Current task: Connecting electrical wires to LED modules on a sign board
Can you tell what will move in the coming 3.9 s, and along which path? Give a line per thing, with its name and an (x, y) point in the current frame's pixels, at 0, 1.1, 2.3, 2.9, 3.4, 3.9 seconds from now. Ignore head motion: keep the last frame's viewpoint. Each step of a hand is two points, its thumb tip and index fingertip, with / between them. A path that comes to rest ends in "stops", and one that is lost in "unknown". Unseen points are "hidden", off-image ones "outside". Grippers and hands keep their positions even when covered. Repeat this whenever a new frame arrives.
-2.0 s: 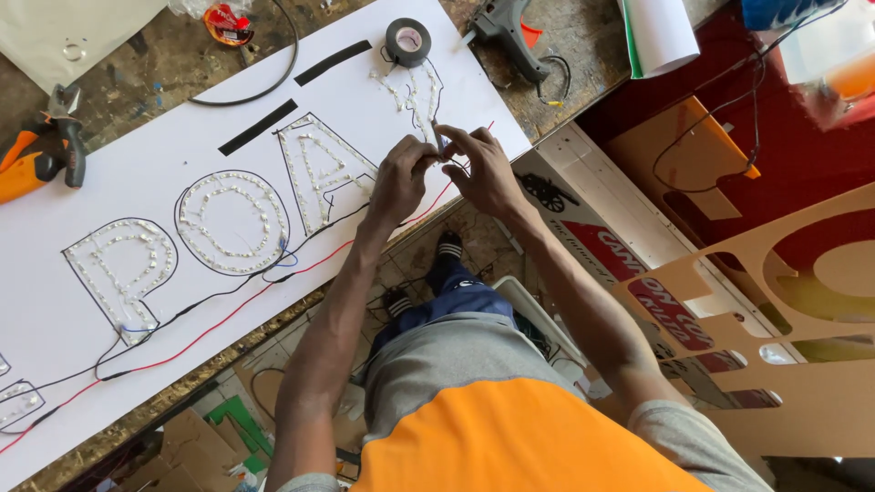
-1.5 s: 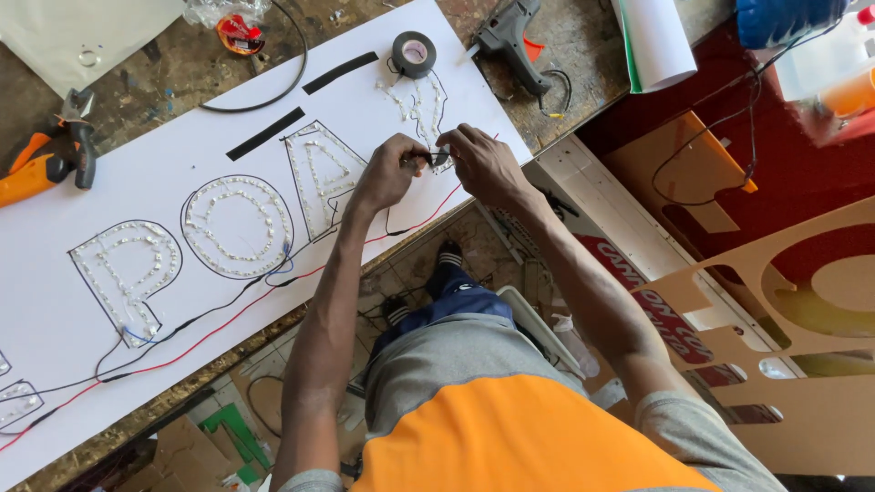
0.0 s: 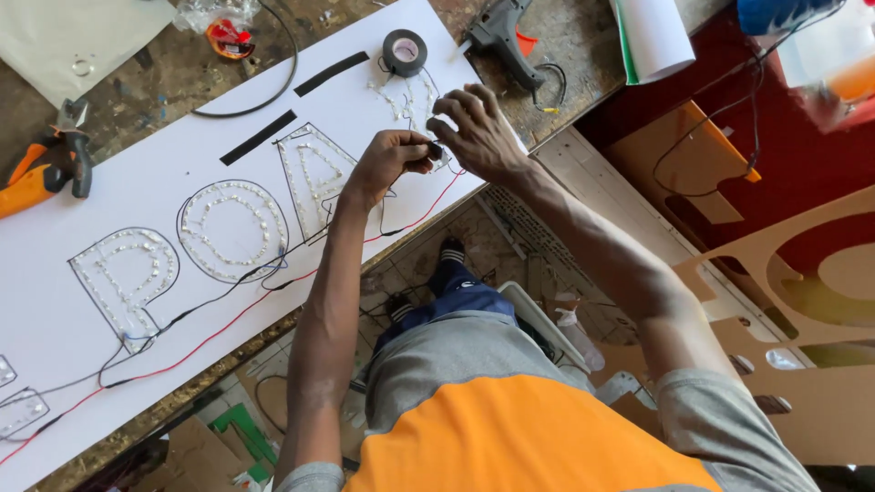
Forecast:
black electrical tape strip: (433, 150) (441, 133) (442, 144) (441, 169) (438, 183) (429, 160)
left hand: (428, 148)/(438, 148) (438, 153)/(445, 157) (435, 168)/(437, 163) (434, 159)/(432, 158) stops
right hand: (438, 127)/(429, 121) (442, 127)/(439, 126) (452, 124)/(464, 119) (444, 178)/(444, 125) (456, 182)/(447, 137) (430, 166)/(434, 173)

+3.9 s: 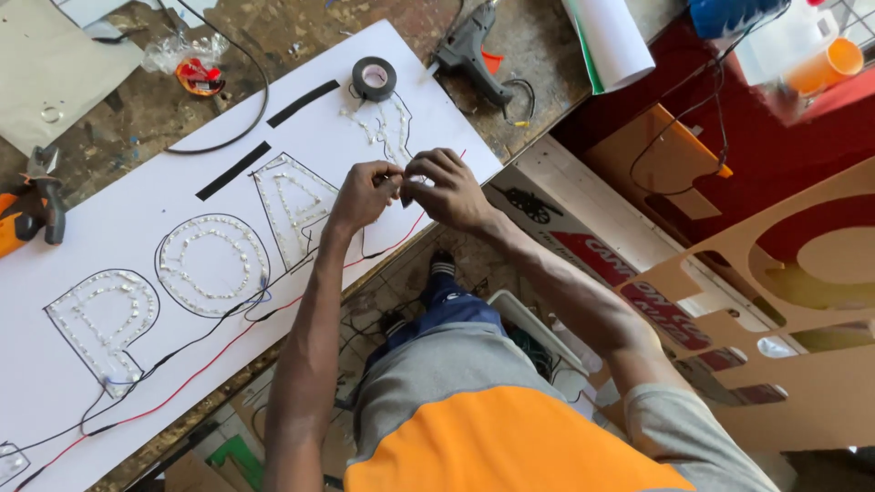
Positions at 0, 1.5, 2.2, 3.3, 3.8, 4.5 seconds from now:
black electrical tape strip: (401, 182) (420, 174) (417, 164) (408, 176) (414, 165) (416, 170)
left hand: (401, 178)/(405, 176) (409, 182)/(419, 181) (417, 192)/(415, 189) (410, 175)/(420, 176) (411, 183)/(415, 183) (405, 184)/(417, 182)
right hand: (401, 188)/(406, 195) (413, 160)/(409, 137) (412, 161)/(418, 161) (410, 183)/(409, 185) (408, 161)/(403, 154) (436, 182)/(425, 145)

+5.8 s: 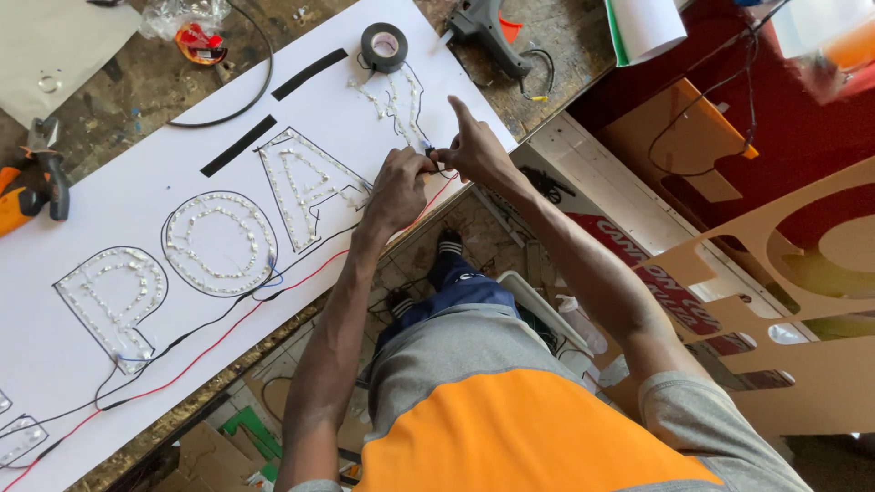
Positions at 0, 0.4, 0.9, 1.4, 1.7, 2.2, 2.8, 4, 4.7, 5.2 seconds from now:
black electrical tape strip: (431, 153) (432, 155) (415, 151) (418, 149) (431, 142) (435, 161) (434, 165) (440, 182) (434, 161) (424, 156)
left hand: (424, 178)/(434, 172) (424, 168)/(432, 166) (415, 155)/(421, 153) (415, 160)/(422, 157) (435, 167)/(431, 171) (437, 175)/(433, 171) (417, 169)/(433, 157) (425, 177)/(434, 180) (430, 152)/(426, 161) (424, 162)/(436, 156)
right hand: (432, 157)/(449, 101) (445, 162)/(433, 149) (425, 143)/(416, 142) (417, 147)/(421, 152) (427, 137)/(426, 138) (432, 144)/(437, 110) (439, 169)/(435, 174) (449, 177)/(439, 187) (448, 166)/(441, 171) (435, 164)/(438, 168)

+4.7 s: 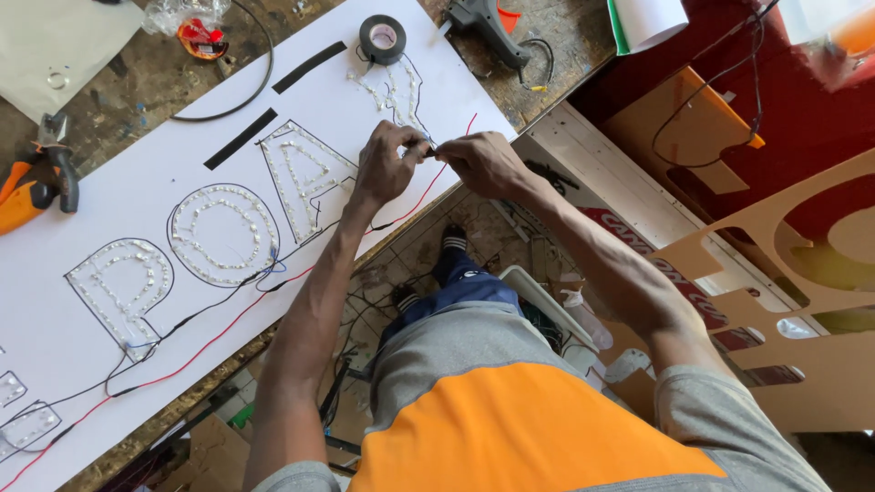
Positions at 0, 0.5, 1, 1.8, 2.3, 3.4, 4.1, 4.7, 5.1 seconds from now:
black electrical tape strip: (431, 152) (421, 147) (434, 175) (431, 156) (426, 153) (413, 161) (429, 168) (426, 164) hidden
left hand: (427, 144)/(423, 153) (421, 153)/(433, 147) (425, 172)/(438, 159) (427, 158)/(418, 138) (420, 173)/(418, 136) (410, 171)/(410, 124) (424, 170)/(427, 172) (425, 169)/(425, 168) (353, 141)/(351, 135)
right hand: (445, 156)/(438, 162) (431, 155)/(435, 158) (444, 169)/(432, 179) (442, 165)/(440, 165) (439, 163)/(435, 166) (420, 169)/(420, 161) (434, 175)/(434, 184) (436, 170)/(428, 172) (402, 144)/(397, 143)

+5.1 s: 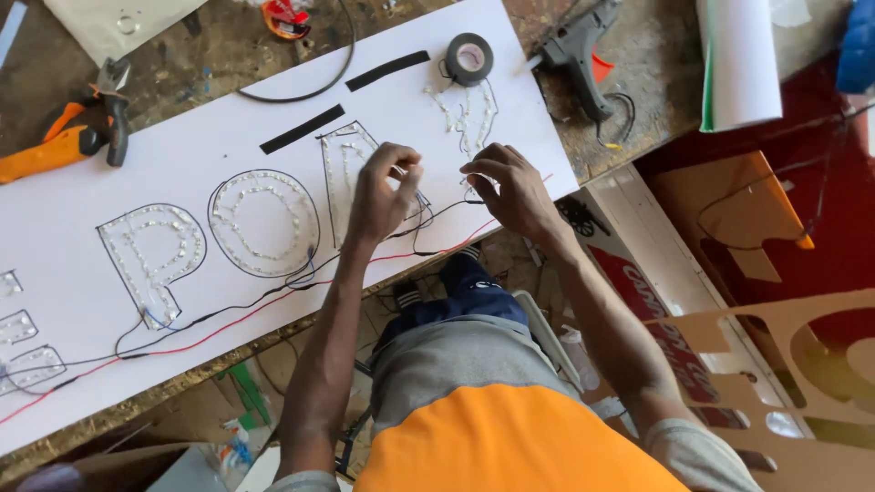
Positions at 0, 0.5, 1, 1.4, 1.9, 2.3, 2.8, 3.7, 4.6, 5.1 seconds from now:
black electrical tape strip: (302, 128) (302, 128) (299, 127) (305, 130) (306, 132) (313, 130) (389, 119) (558, 182) (530, 223) (522, 217)
left hand: (419, 166)/(419, 159) (277, 154)/(260, 150) (269, 155)/(249, 146) (262, 159)/(263, 154) (265, 160)/(269, 159) (286, 169)/(284, 157) (329, 128)/(342, 136) (509, 203)/(507, 186) (508, 221)/(508, 202) (508, 214)/(513, 203)
right hand: (468, 180)/(462, 177) (382, 184)/(371, 180) (376, 179)/(371, 181) (379, 185)/(372, 185) (381, 188)/(375, 186) (383, 188)/(377, 184) (390, 164)/(384, 164) (573, 182)/(555, 191) (537, 205)/(523, 209) (530, 205)/(517, 205)

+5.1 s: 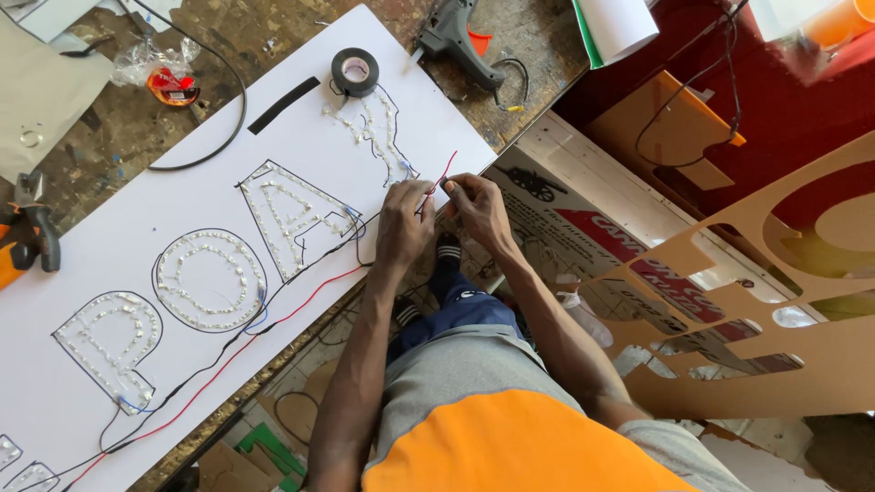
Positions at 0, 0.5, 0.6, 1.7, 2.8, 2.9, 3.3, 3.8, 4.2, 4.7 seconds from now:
black electrical tape strip: (450, 195) (443, 193) (443, 194) (443, 198) (432, 175) (433, 177) (407, 159) (425, 179) (426, 175) (430, 173)
left hand: (434, 196)/(435, 185) (435, 190)/(434, 190) (432, 188)/(431, 186) (421, 186)/(426, 185) (428, 191)/(422, 172) (430, 192)/(435, 182) (427, 191)/(434, 190) (426, 183)/(433, 183) (418, 174)/(426, 171) (422, 184)/(433, 186)
right hand: (449, 182)/(440, 185) (438, 181)/(431, 187) (437, 182)/(430, 188) (448, 199)/(443, 207) (423, 159)/(423, 163) (424, 160)/(423, 165) (469, 118)/(449, 131) (452, 201)/(423, 159) (424, 165)/(401, 151) (431, 161)/(428, 163)

